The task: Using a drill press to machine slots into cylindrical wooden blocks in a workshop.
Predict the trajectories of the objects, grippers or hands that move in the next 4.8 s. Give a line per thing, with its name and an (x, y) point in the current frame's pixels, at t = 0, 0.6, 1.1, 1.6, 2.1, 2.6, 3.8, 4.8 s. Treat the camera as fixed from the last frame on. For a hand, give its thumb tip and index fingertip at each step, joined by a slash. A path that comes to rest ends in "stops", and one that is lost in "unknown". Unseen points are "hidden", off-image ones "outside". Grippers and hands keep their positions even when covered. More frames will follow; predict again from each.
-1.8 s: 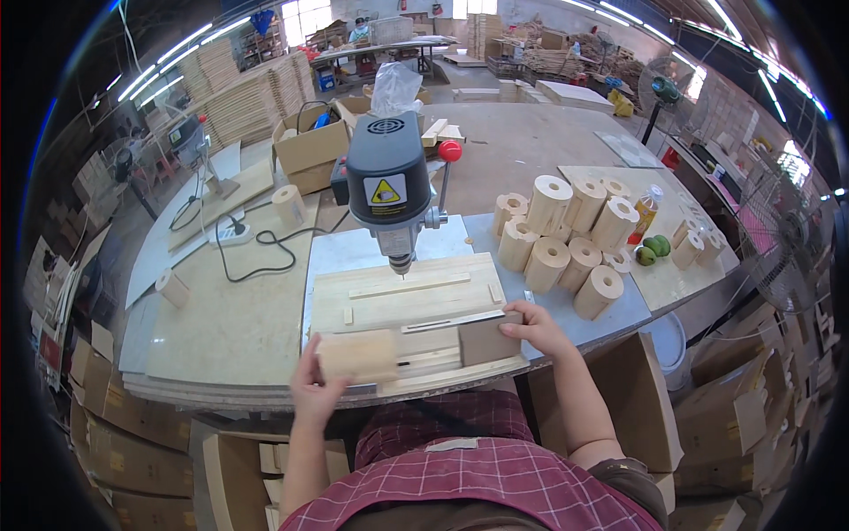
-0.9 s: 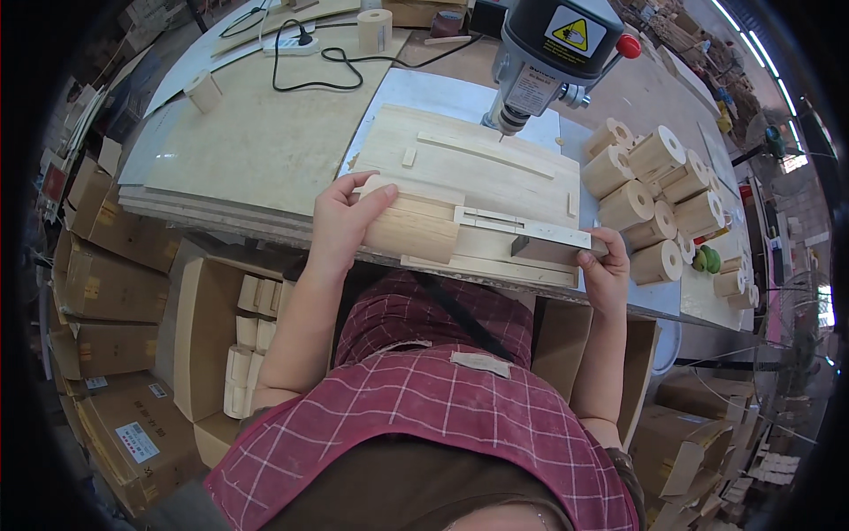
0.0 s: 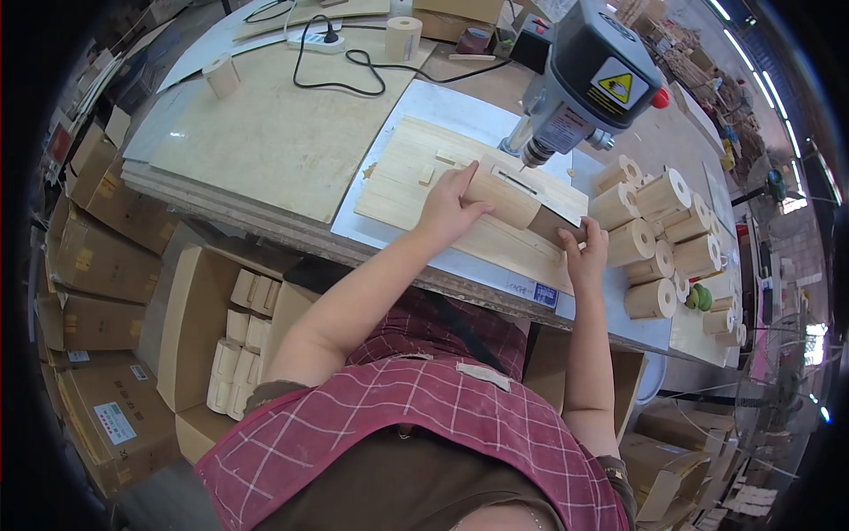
cylindrical wooden block: (504, 196) (495, 185) (490, 184) (485, 186) (485, 185) (482, 184) (504, 194) (508, 195)
wooden jig with slotted metal guide: (549, 226) (542, 209) (538, 207) (534, 208) (536, 207) (529, 206) (552, 215) (545, 207)
drill press feed lever with red knob: (659, 98) (659, 98) (659, 98) (663, 144) (611, 208) (584, 212) (657, 160) (585, 214)
left hand: (489, 211)/(477, 164) (482, 203)/(459, 162) (480, 203)/(456, 159) (475, 205)/(452, 162) (474, 202)/(453, 160) (471, 203)/(453, 160) (490, 209)/(471, 169) (494, 210)/(475, 167)
right hand: (564, 231)/(580, 221) (552, 212)/(569, 202) (681, 97)/(682, 93) (648, 117)/(651, 145) (597, 192)/(597, 193) (562, 199)/(570, 195) (631, 134)/(632, 138) (557, 201)/(565, 198)

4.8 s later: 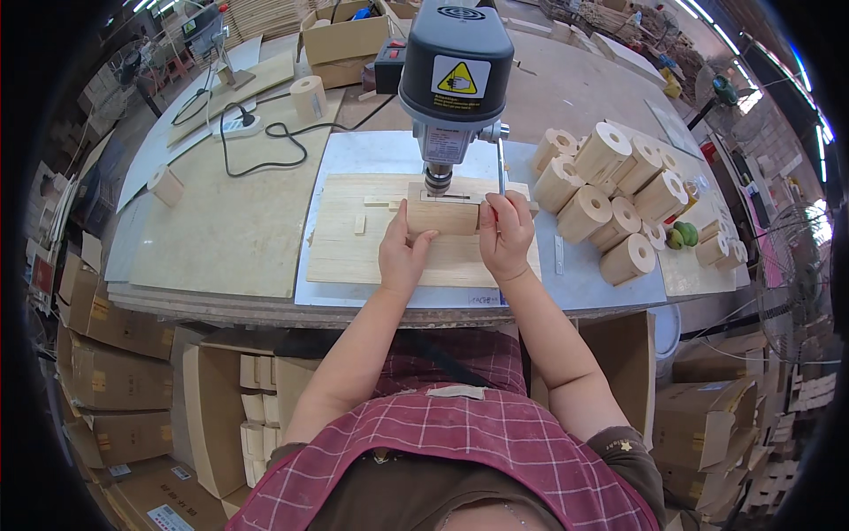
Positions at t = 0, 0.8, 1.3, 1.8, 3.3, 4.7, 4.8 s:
cylindrical wooden block: (443, 215) (442, 214) (441, 233) (313, 285) (417, 263) (423, 210) (419, 210)
wooden jig with slotted metal guide: (483, 212) (495, 217) (496, 235) (495, 271) (476, 270) (475, 216) (473, 216)
drill press feed lever with red knob: (503, 212) (531, 62) stops
left hand: (435, 235)/(404, 201) (433, 235)/(403, 201) (423, 254)/(397, 212) (295, 295)/(272, 259) (408, 263)/(377, 222) (421, 232)/(381, 196) (417, 232)/(378, 197)
right hand: (483, 206)/(489, 200) (514, 85)/(524, 80) (512, 243)/(519, 223) (531, 269)/(535, 246) (495, 272)/(501, 253) (547, 101)/(562, 86) (540, 45)/(545, 42)

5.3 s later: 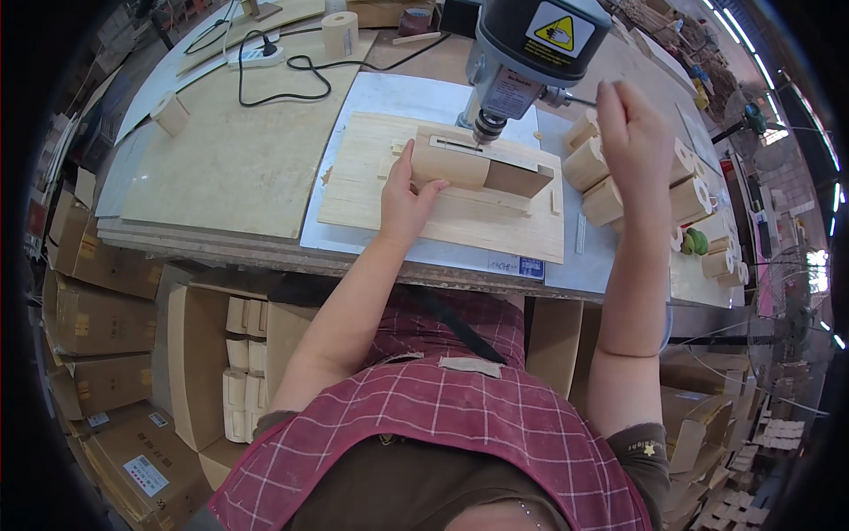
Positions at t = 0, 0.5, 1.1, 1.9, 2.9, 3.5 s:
cylindrical wooden block: (451, 161) (451, 162) (451, 163) (472, 169) stops
wooden jig with slotted metal guide: (507, 179) (505, 178) (505, 177) (525, 183) (524, 178) (531, 185)
drill press feed lever with red knob: (618, 110) (571, 173) (559, 180) (596, 60) (551, 181) (618, 118)
left hand: (444, 184)/(410, 142) (443, 184)/(411, 141) (444, 184)/(414, 143) (459, 186)/(433, 146) (467, 188)/(438, 147) (466, 187)/(437, 147)
right hand: (601, 91)/(604, 103) (554, 157)/(557, 160) (542, 167)/(546, 165) (604, 14)/(591, 21) (535, 168)/(540, 160) (597, 95)/(597, 101)

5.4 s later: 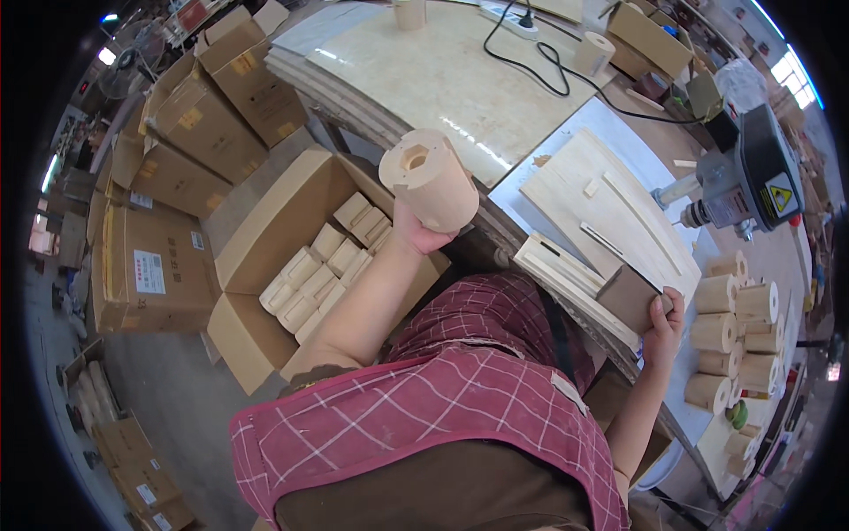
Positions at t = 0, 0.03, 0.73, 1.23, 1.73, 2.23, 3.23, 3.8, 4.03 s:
cylindrical wooden block: (430, 181) (426, 184) (291, 211) (341, 253) (331, 261) (334, 255) (357, 221) hidden hidden
wooden jig with slotted metal guide: (616, 295) (614, 296) (623, 295) (627, 299) (630, 305) (668, 314) (658, 311) stops
cylindrical wooden block: (756, 304) (756, 304) (756, 304) (756, 304) (756, 304) (756, 304) (755, 300) (760, 306) (772, 317)
left hand: (417, 168)/(451, 166) (412, 170)/(449, 167) (264, 224)/(270, 220) (327, 253)/(316, 256) (327, 285)/(322, 278) (351, 252)/(342, 237) (348, 208)/(335, 189) (524, 191)/(537, 149) (657, 298)/(706, 277)
right hand: (655, 300)/(660, 288) (656, 300)/(661, 288) (672, 307)/(677, 291) (677, 311)/(683, 296) (675, 334)/(686, 316) (693, 351)/(707, 340) (752, 302)/(770, 305) (745, 304)/(766, 309) (743, 320)/(774, 327)

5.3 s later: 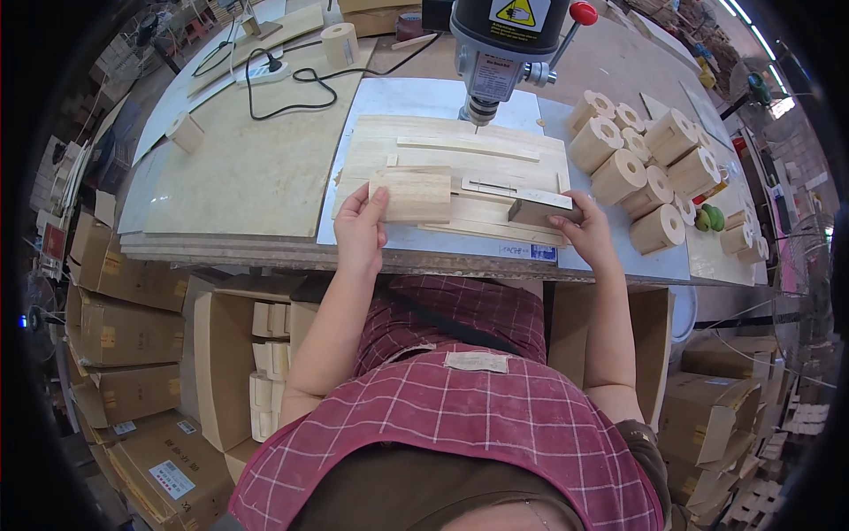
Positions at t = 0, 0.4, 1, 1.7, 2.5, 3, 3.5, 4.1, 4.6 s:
wooden jig with slotted metal guide: (525, 211) (525, 210) (524, 211) (537, 205) (526, 166) (509, 163) stops
drill press feed lever with red knob: (582, 13) (582, 13) (582, 13) (582, 13) (582, 13) (582, 13) (582, 13) (602, 63) (566, 144)
cylindrical wooden block: (411, 198) (419, 192) (422, 197) (482, 197) (479, 158) (463, 155) (461, 157) (454, 160) (455, 161)
left hand: (383, 189)/(378, 184) (406, 203)/(388, 169) (406, 222)/(383, 174) (467, 213)/(440, 167) (466, 174)/(436, 133) (459, 173)/(419, 135) stops
right hand: (552, 221)/(559, 195) (550, 220)/(556, 201) (549, 219)/(555, 201) (552, 209)/(560, 193) (541, 172)/(555, 155) (525, 168)/(539, 150) (600, 64)/(609, 59) (580, 39)/(583, 45) (551, 130)/(554, 138)

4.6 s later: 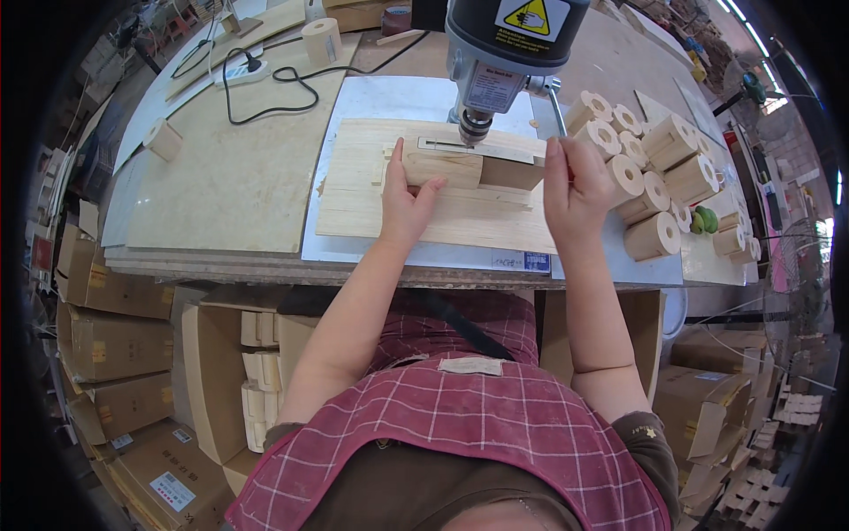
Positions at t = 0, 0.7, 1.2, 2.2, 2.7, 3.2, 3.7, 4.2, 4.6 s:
wooden jig with slotted metal guide: (501, 174) (501, 172) (525, 176) (488, 163) (534, 169) (506, 171) (522, 177) (509, 229) (473, 239)
drill press feed lever with red knob: (566, 159) (560, 167) (588, 23) (539, 172) (546, 167) (588, 14) (596, 18) stops
cylindrical wooden block: (443, 167) (441, 165) (467, 168) (450, 165) (445, 164) (453, 162) (463, 170) (382, 222) (342, 239)
left hand: (442, 181)/(400, 141) (441, 179)/(400, 139) (463, 185)/(423, 142) (454, 183)/(420, 144) (445, 181)/(418, 141) (450, 177)/(420, 136) (442, 188)/(421, 141) (360, 240)/(333, 188) (304, 213)/(299, 205)
right hand: (551, 144)/(553, 152) (539, 151)/(544, 154) outside/(576, 10) (516, 163)/(520, 160) (509, 163)/(518, 159) outside/(564, 12) (540, 170)/(542, 161) (540, 218)/(539, 199) (515, 235)/(514, 217)

